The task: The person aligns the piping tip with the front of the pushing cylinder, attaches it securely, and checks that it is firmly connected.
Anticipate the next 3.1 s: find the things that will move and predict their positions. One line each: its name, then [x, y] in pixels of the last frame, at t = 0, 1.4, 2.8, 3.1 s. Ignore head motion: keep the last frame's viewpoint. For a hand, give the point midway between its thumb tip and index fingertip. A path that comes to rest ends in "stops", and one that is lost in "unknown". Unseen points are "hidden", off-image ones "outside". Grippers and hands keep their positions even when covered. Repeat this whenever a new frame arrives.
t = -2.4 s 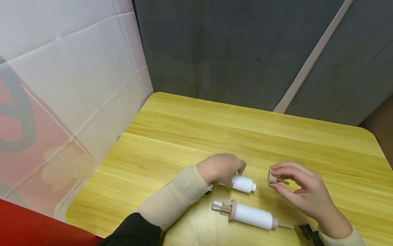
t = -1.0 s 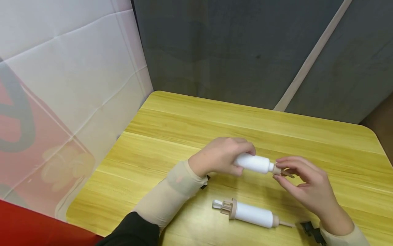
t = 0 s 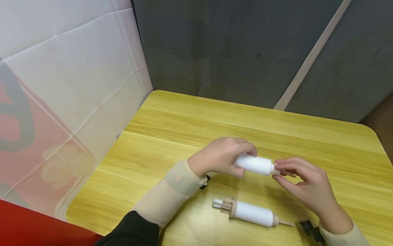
right hand: [266, 173] [267, 170] [266, 170] [269, 166]

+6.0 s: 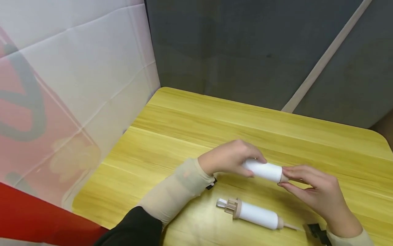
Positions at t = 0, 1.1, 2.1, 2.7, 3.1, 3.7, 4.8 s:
beige piping tip: [287, 178] [292, 171] [293, 171] [292, 171] [291, 170] [293, 170] [296, 169]
white pushing cylinder with beige plunger: [260, 169] [266, 164] [266, 164] [264, 164] [264, 163] [265, 164] [268, 163]
left hand: [250, 168] [254, 164] [254, 165] [254, 164] [252, 163] [254, 164] [258, 164]
right hand: [274, 180] [278, 175] [278, 171] [278, 169] [276, 174] [280, 173] [281, 168]

